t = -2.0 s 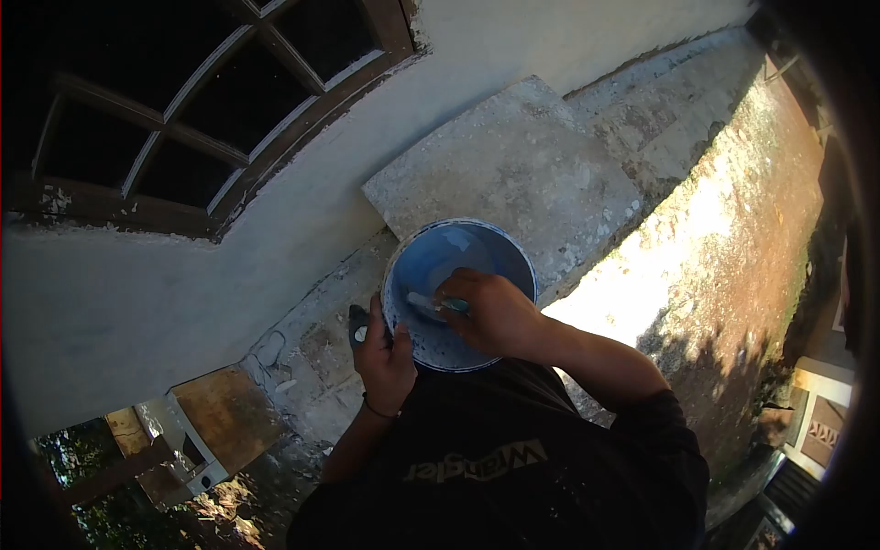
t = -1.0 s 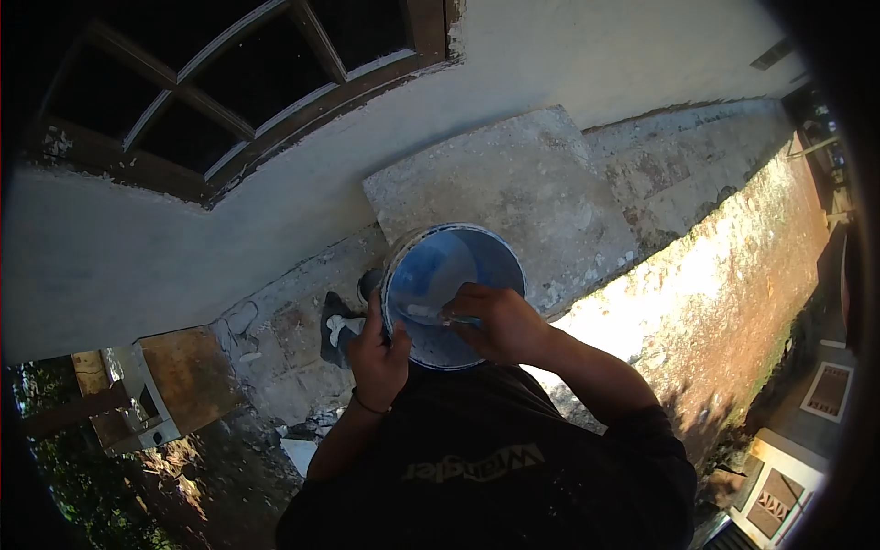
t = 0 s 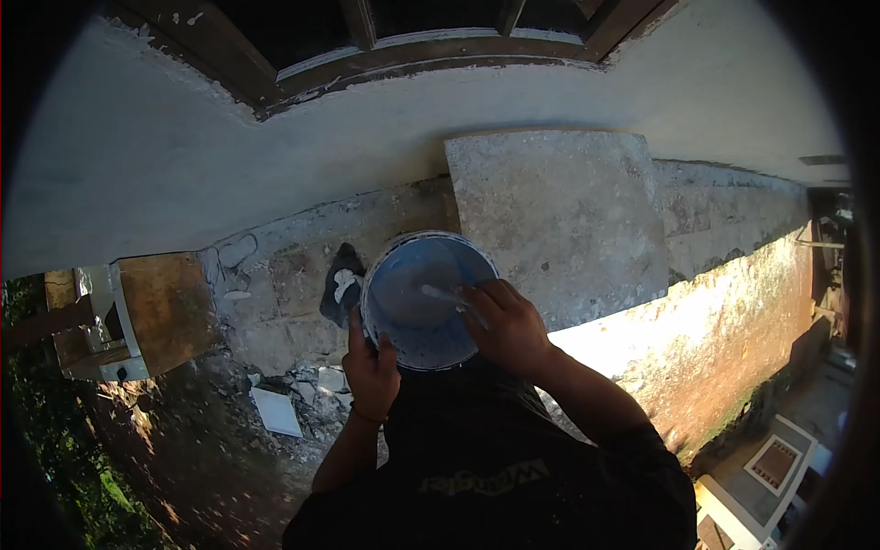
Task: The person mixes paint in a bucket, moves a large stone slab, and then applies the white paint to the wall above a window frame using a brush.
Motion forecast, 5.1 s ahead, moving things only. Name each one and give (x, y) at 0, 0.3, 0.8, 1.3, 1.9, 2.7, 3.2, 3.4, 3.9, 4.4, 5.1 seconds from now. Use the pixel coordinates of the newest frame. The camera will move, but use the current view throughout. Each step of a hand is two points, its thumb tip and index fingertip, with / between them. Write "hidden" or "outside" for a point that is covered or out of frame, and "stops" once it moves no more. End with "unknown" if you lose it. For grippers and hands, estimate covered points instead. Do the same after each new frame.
blue and yellow paint bucket: (430, 300) (337, 291) (335, 289) (350, 282) (345, 274) (361, 267) stops
teal-handled paintbrush: (447, 297) (357, 271) (346, 274) (360, 271) (353, 261) (369, 254) stops
black bucket with wire handle: (401, 249) (401, 249) (401, 249) (397, 248) (385, 261) (367, 254) (361, 250) (358, 250) stops
left hand: (384, 334)/(358, 305) (307, 322)/(292, 308) (319, 308)/(307, 304) (337, 297)/(326, 295) (334, 292)/(324, 289) (350, 288)/(339, 286) stops
right hand: (467, 319)/(459, 294) (395, 263)/(390, 240) (424, 270)/(433, 271) (420, 257)/(428, 257) (423, 271)/(427, 268) (409, 268)/(415, 267) (405, 268)/(408, 268) (402, 268)/(406, 268) (398, 267)/(401, 267) stops

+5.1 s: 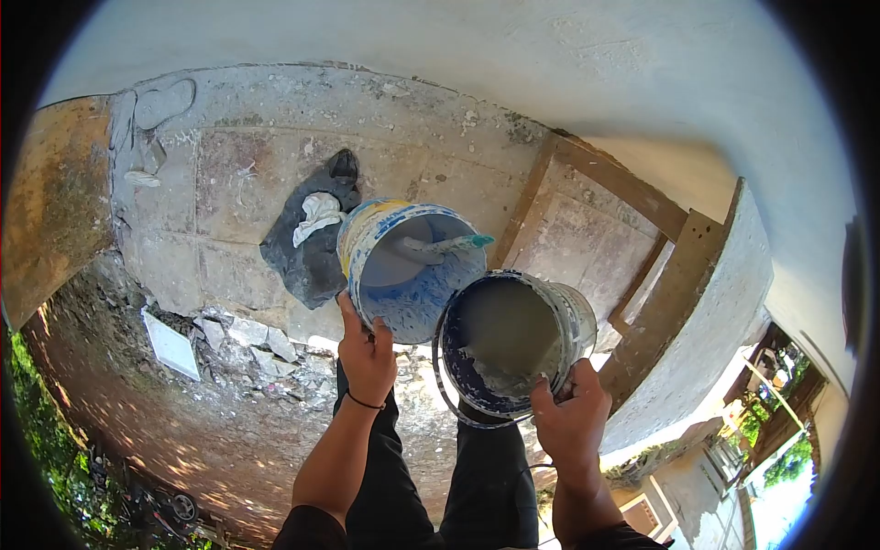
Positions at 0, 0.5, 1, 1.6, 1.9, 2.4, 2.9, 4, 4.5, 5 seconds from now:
blue and yellow paint bucket: (411, 269) (417, 268) (419, 269) (410, 271) (409, 271) (410, 270) (401, 267) (400, 309) outside hidden
teal-handled paintbrush: (444, 247) (450, 247) (451, 247) (440, 247) (440, 248) (440, 248) (428, 244) (439, 289) outside hidden
black bucket with wire handle: (516, 342) (520, 340) (521, 340) (511, 341) (510, 343) (509, 339) (500, 336) (461, 237) stops
left hand: (378, 319)/(341, 289) (383, 318)/(347, 286) (384, 317)/(350, 286) (377, 316)/(340, 286) (375, 318)/(340, 288) (375, 317)/(343, 287) (366, 313)/(331, 284) (343, 358)/(309, 321) unknown
right hand: (541, 378)/(561, 389) (535, 377)/(561, 390) (533, 376)/(558, 388) (533, 379)/(553, 387) (526, 381)/(549, 389) (519, 376)/(543, 387) (530, 371)/(547, 379) (468, 275)/(467, 276) outside/(759, 542) unknown

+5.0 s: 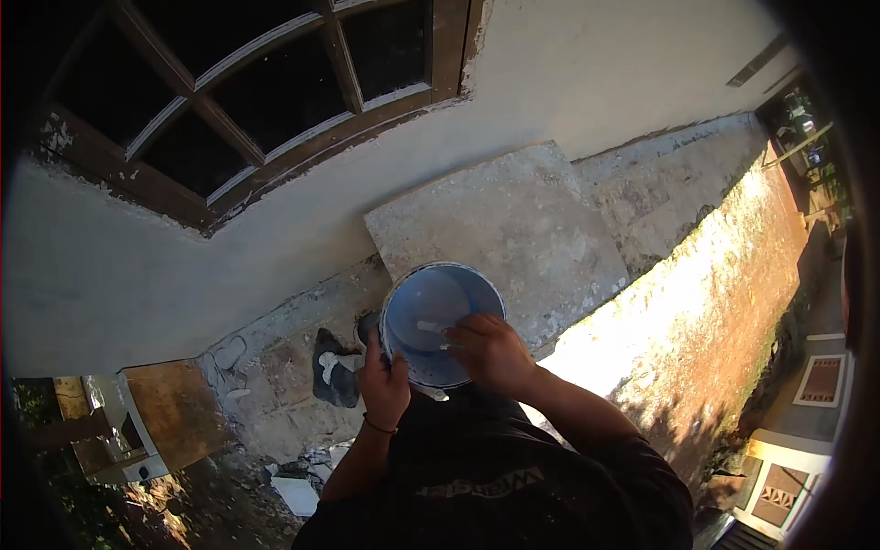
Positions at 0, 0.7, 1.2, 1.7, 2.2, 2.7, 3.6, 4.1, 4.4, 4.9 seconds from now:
blue and yellow paint bucket: (440, 323) (492, 366) (452, 379) (432, 381) (468, 347) (523, 278) (473, 269) (475, 286) (502, 302) (593, 293)
teal-handled paintbrush: (440, 331) (478, 379) (461, 384) (441, 372) (456, 350) (527, 282) (487, 254) (488, 272) (511, 285) (601, 280)
left hand: (400, 351)/(374, 322) (437, 375)/(432, 333) (399, 387)/(387, 347) (383, 392)/(369, 354) (414, 369)/(406, 331) (482, 307)/(463, 276) (439, 291)/(419, 268) (447, 308)/(428, 292) (484, 324)/(459, 313) (576, 313)/(553, 299)
right hand: (454, 353)/(450, 338) (488, 395)/(492, 380) (470, 404)/(474, 391) (443, 378)/(446, 366) (470, 362)/(472, 346) (536, 291)/(536, 274) (572, 263)/(576, 254) (582, 293)/(584, 286) (574, 262)/(576, 257) (622, 276)/(619, 282)

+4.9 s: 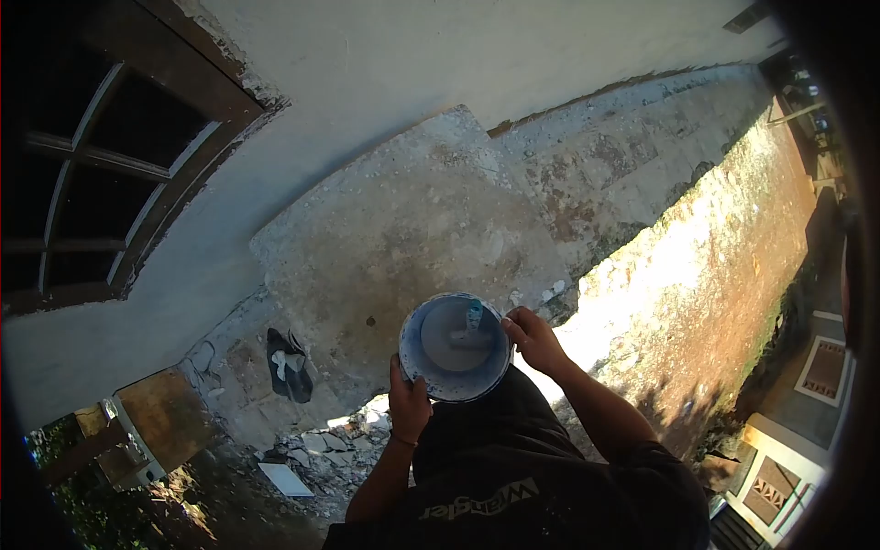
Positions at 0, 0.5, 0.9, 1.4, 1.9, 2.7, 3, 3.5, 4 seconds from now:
blue and yellow paint bucket: (455, 346) (507, 410) (485, 397) (437, 356) (432, 364) hidden hidden hidden hidden
teal-handled paintbrush: (470, 327) (521, 399) (494, 387) hidden hidden hidden hidden hidden hidden
gray slab-topped wooden table: (410, 247) (410, 247) (410, 247) (410, 247) (410, 247) (410, 247) (410, 256) (406, 263) (408, 268)
left hand: (422, 377)/(399, 352) (483, 433)/(462, 414) (471, 416)/(453, 406) (429, 370)/(419, 363) (424, 370)/(409, 372) (336, 440)/(332, 443) (287, 334)/(279, 335) (269, 327)/(284, 320) (272, 328)/(285, 318)
right hand: (503, 322)/(506, 325) (537, 404)/(547, 394) (505, 388)/(511, 381) (501, 366)/(504, 362) (534, 380)/(538, 381) (551, 200)/(551, 202) (508, 169)/(512, 174) (506, 162)/(513, 181) (504, 161)/(513, 181)

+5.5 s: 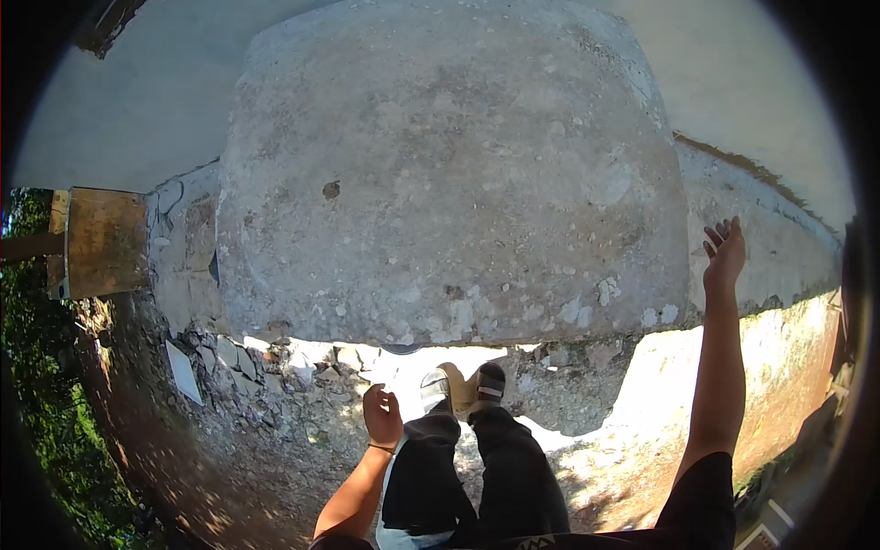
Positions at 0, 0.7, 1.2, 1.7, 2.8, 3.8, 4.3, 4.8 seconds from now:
blue and yellow paint bucket: (400, 348) (401, 328) (340, 395) (240, 449) (109, 229) hidden hidden hidden
teal-handled paintbrush: hidden (404, 323) (354, 389) (258, 437) (98, 218) hidden hidden hidden
left hand: (392, 394)/(382, 386) (385, 347)/(385, 342) (322, 420)/(320, 414) (223, 484)/(223, 465) (71, 250)/(85, 231) unknown
right hand: (733, 220)/(721, 222) (518, 385)/(524, 376) (335, 345)/(331, 296) (330, 366)/(329, 311) (94, 236)/(126, 230) unknown

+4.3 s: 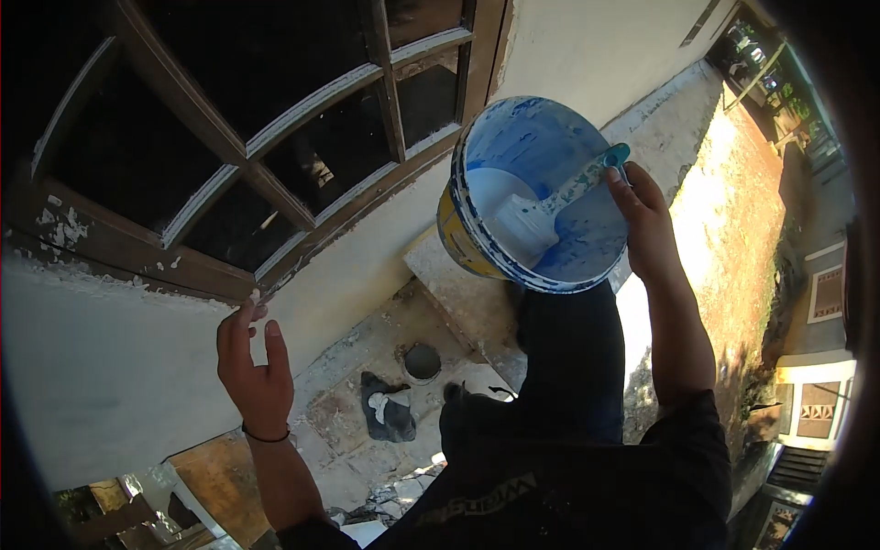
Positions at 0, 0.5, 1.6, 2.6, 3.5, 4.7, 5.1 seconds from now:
blue and yellow paint bucket: (533, 195) (631, 144) (640, 120) hidden hidden hidden hidden
teal-handled paintbrush: (561, 199) (647, 154) (650, 121) hidden hidden hidden hidden
left hand: (268, 324)/(255, 298) (452, 176)/(450, 153) (579, 40)/(584, 31) unknown
right hand: (610, 167)/(599, 181) (680, 145)/(672, 154) (673, 118)/(668, 123) unknown

